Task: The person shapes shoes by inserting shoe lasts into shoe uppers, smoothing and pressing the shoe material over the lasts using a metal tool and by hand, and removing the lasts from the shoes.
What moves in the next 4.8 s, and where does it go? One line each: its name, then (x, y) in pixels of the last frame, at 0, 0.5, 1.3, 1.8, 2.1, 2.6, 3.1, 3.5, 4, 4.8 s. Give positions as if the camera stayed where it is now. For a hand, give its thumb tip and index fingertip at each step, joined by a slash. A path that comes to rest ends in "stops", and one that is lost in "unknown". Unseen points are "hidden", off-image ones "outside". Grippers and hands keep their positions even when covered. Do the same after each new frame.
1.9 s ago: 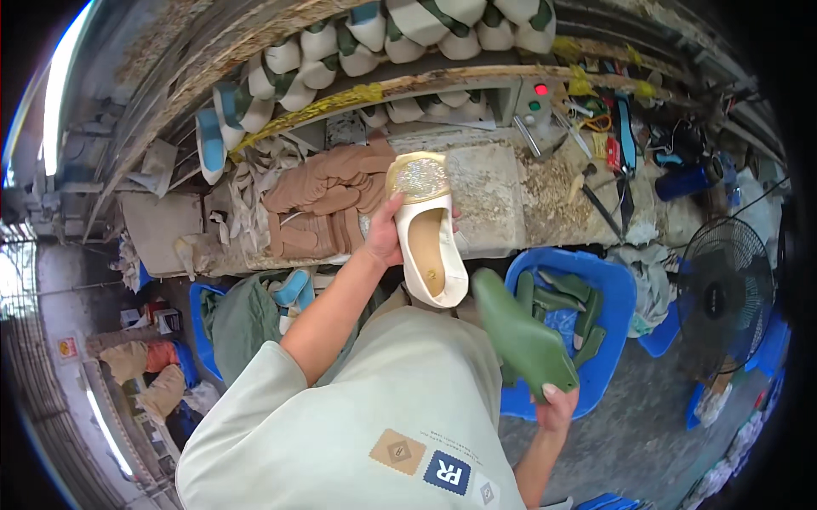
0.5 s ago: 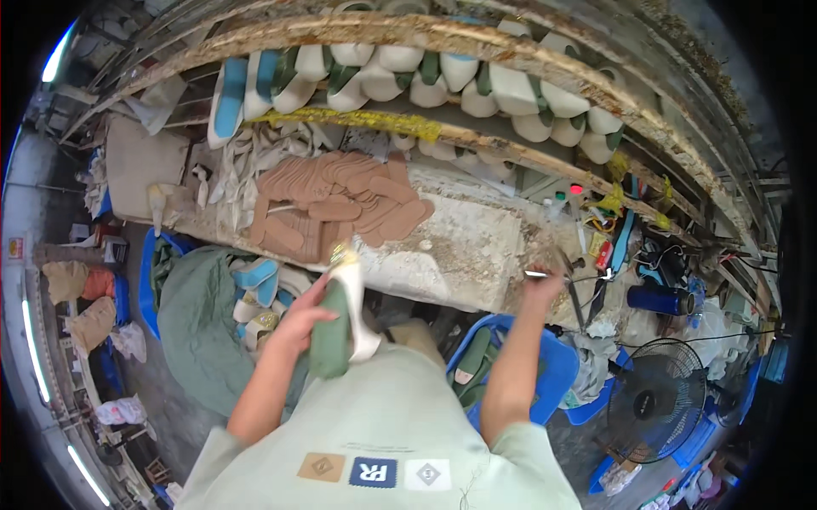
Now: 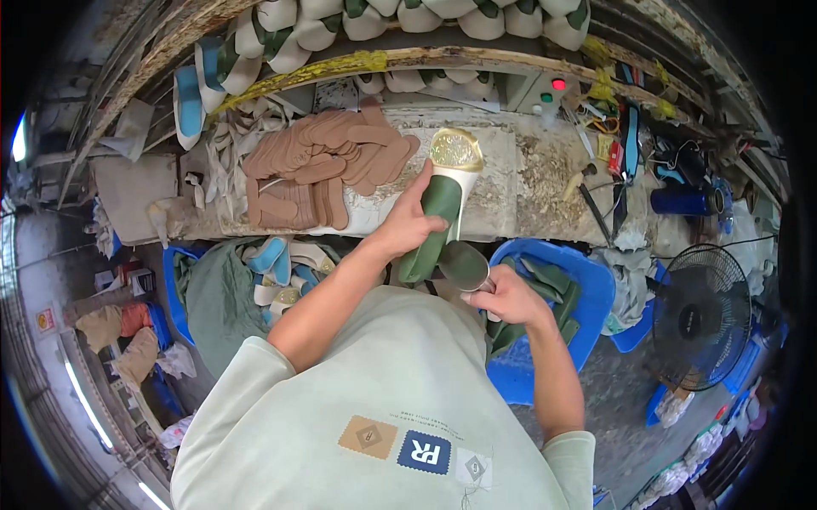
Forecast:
white shoe with gold toe: (457, 191) (434, 209) (436, 218) (442, 233) (453, 227) (448, 335) (435, 374) (446, 366) (448, 274) (354, 235)
green plastic shoe last: (431, 229) (436, 229) (436, 220) (423, 232) (436, 252) (467, 306) (450, 357) (457, 356) hidden hidden
metal shoehorn tool: (467, 269) (441, 264) (435, 265) (547, 197) stops
left hand: (440, 225)/(427, 164) (438, 196)/(426, 189) (449, 219)/(412, 192) (445, 206)/(438, 194) (453, 228)/(440, 208) (416, 341)/(441, 297) (427, 425)/(488, 344) (457, 395)/(483, 343) (370, 241)/(458, 233) (306, 240)/(340, 219)
right hand: (464, 297)/(472, 300) (431, 271)/(439, 281) (427, 296)/(429, 293) (486, 239)/(485, 193) (477, 242)/(481, 239) (465, 346)/(454, 290) (427, 376)/(437, 331) (434, 377)/(439, 339) (480, 370)/(476, 350) (426, 261)/(395, 246)

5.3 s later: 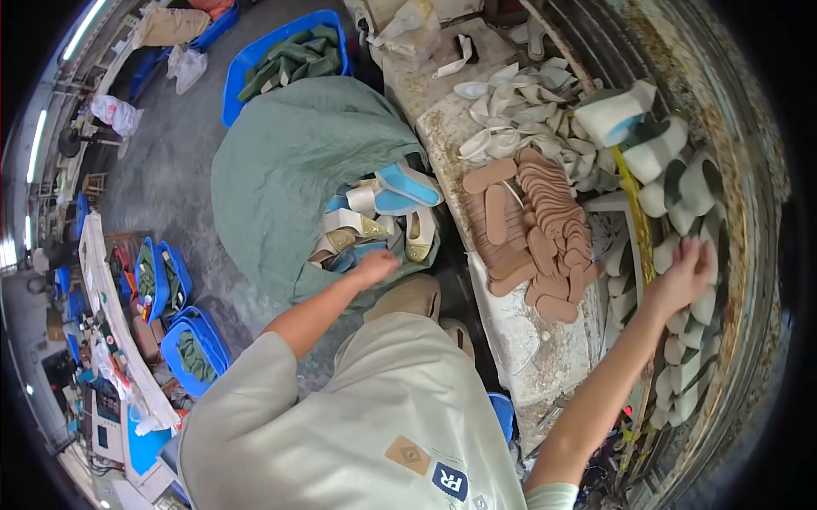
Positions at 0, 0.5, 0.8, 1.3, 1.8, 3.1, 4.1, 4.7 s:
metal shoehorn tool: (550, 418) (550, 418) (550, 418) (550, 418) (550, 418) (550, 418) (535, 443) (495, 399)
white shoe with gold toe: hidden (393, 192) (385, 240) (396, 304) (525, 346) (516, 356) (567, 395) (526, 355)
green plastic shoe last: (475, 415) (475, 415) (475, 415) (484, 415) outside (522, 426) (553, 442) (526, 398)
left hand: (403, 260)/(400, 264) (379, 168)/(381, 173) (396, 228)/(408, 218) (396, 323)/(395, 286) (553, 338)/(547, 339) (512, 356)/(508, 353) (539, 403)/(574, 371) (531, 365)/(530, 333)
right hand: (689, 246)/(694, 245) (444, 427)/(440, 428) (396, 427)/(393, 427) (466, 384)/(484, 389) (478, 473)/(493, 480) (476, 408)/(496, 388) (521, 436)/(524, 427) (484, 382)/(483, 389)

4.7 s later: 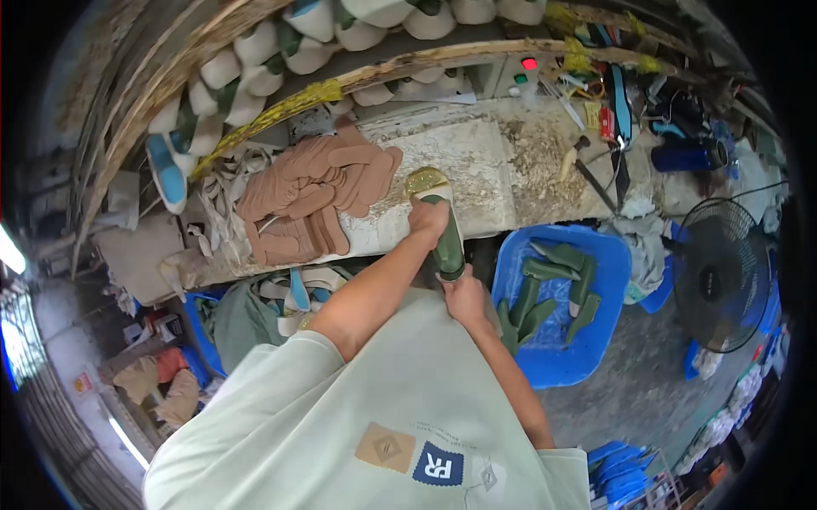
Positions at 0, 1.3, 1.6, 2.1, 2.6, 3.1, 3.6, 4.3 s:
metal shoehorn tool: (449, 277) (543, 185) (543, 185) (543, 185) (543, 185) (586, 157) (472, 357) (459, 307)
white shoe with gold toe: (437, 210) (423, 210) (444, 263) (450, 286) (350, 252) (408, 294) (387, 257) (363, 263)
left hand: (445, 208)/(415, 200) (388, 209)/(416, 204) (410, 258)/(423, 263) (429, 282)/(425, 265) (367, 248)/(356, 223) (375, 291)/(403, 283) (331, 277)/(390, 243) (314, 262)/(350, 224)
right hand: (440, 276)/(459, 274) (451, 236)/(455, 216) (480, 256)/(474, 266) (473, 287)/(466, 230) (418, 271)/(391, 273) (570, 155)/(573, 163) (509, 337)/(506, 316) (488, 310)/(477, 294)

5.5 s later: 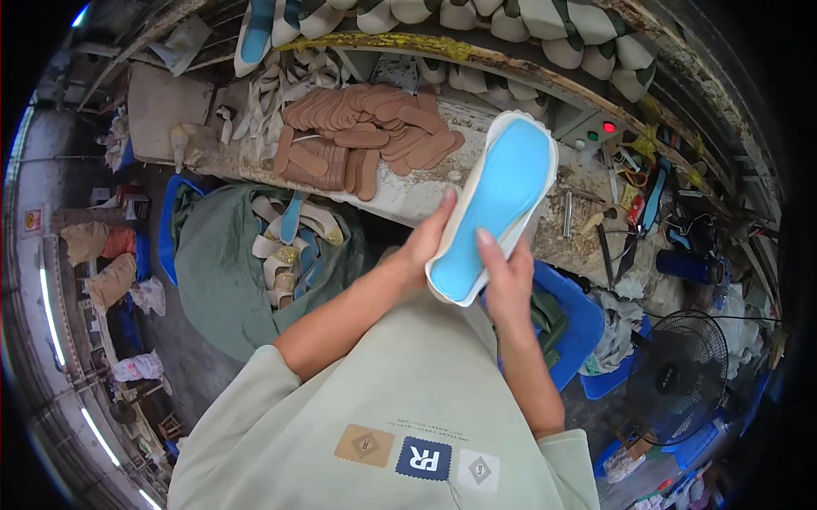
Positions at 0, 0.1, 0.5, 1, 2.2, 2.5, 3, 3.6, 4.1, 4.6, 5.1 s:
white shoe with gold toe: (493, 208) (486, 197) (460, 280) (484, 231) (434, 379) (498, 267) (475, 210) (428, 189) outside hidden hidden
white shoe with gold toe: hidden hidden hidden hidden hidden hidden hidden hidden hidden (309, 221) (266, 219)
left hand: (449, 187)/(495, 200) (444, 178)/(494, 194) (466, 193)/(484, 230) (466, 222)/(469, 195) (475, 386)/(482, 332) (455, 200)/(446, 189) (453, 197)/(492, 207) (393, 180)/(433, 171) (345, 222)/(348, 220) (301, 216)/(305, 223) (257, 216)/(261, 217)
right hand: (491, 229)/(491, 211) (489, 242)/(482, 236) (502, 265)/(504, 238) (545, 239)/(518, 240) (453, 358)/(449, 339) (582, 243)/(559, 241) (549, 281)/(516, 262) (422, 263)/(431, 233) outside (422, 239)/(426, 240) (458, 391)/(453, 394)

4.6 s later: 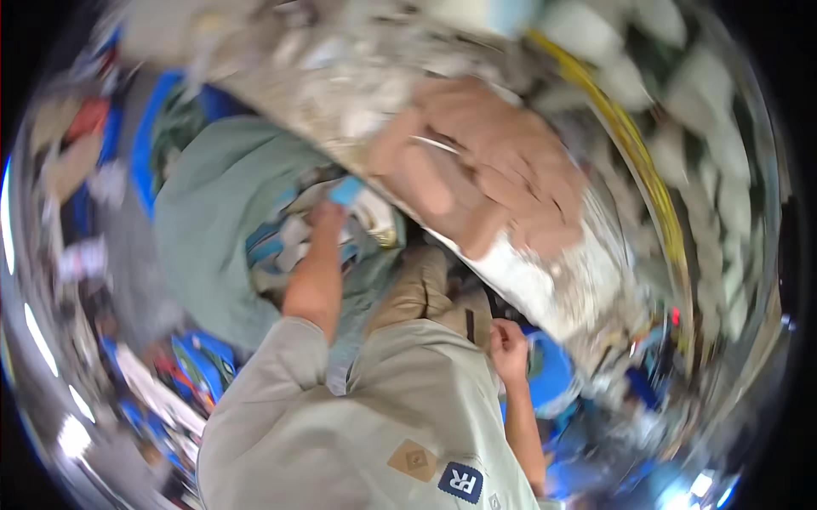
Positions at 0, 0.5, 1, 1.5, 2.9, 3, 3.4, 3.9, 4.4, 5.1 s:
metal shoehorn tool: (602, 320) (602, 320) (602, 320) (602, 320) (602, 320) (602, 320) (602, 320) (588, 302) (547, 389) (512, 349)
white shoe with gold toe: (337, 198) (293, 197) (409, 314) (419, 349) (613, 311) (602, 310) (548, 319) (540, 301) (568, 336) (528, 277)
green plastic shoe last: hidden (486, 356) (486, 356) (482, 354) (589, 385) (592, 388) (539, 359) (522, 348) (549, 370) (523, 314)
left hand: (329, 188)/(332, 199) (283, 193)/(285, 191) (400, 318)/(392, 311) (412, 363)/(406, 353) (628, 296)/(618, 313) (617, 297)/(608, 312) (545, 327)/(539, 303) (517, 335)/(532, 282) (531, 353)/(576, 322) (542, 284)/(522, 252)
right hand: (502, 324)/(501, 319) (445, 406)/(439, 407) (439, 386)/(436, 382) (488, 339)/(492, 346) (547, 396)/(570, 383) (552, 387)/(581, 380) (522, 380)/(542, 357) (574, 311)/(569, 310) (545, 404)/(548, 391) (505, 347)/(500, 349)

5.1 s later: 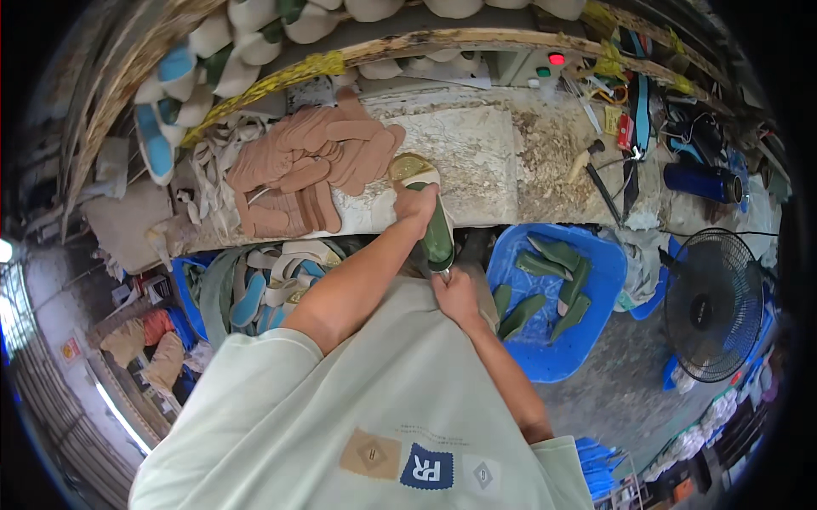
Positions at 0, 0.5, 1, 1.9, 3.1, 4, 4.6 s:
metal shoehorn tool: (442, 272) (439, 270) (522, 152) (576, 155) stops
white shoe with gold toe: (421, 198) (423, 204) (428, 212) (425, 387) (690, 89) hidden hidden
green plastic shoe last: (435, 232) (426, 209) (424, 220) (428, 365) hidden hidden hidden
left hand: (434, 192)/(401, 184) (438, 201)/(393, 189) (429, 190)/(393, 172) (397, 426)/(411, 344) (302, 321)/(308, 316) (320, 259)/(324, 244) (310, 313)/(310, 295)
right hand: (435, 274)/(444, 279) (429, 286)/(441, 286) (513, 215)/(510, 189) (432, 408)/(419, 346) (714, 109)/(699, 97) (539, 343)/(546, 340) (490, 329)/(497, 332)

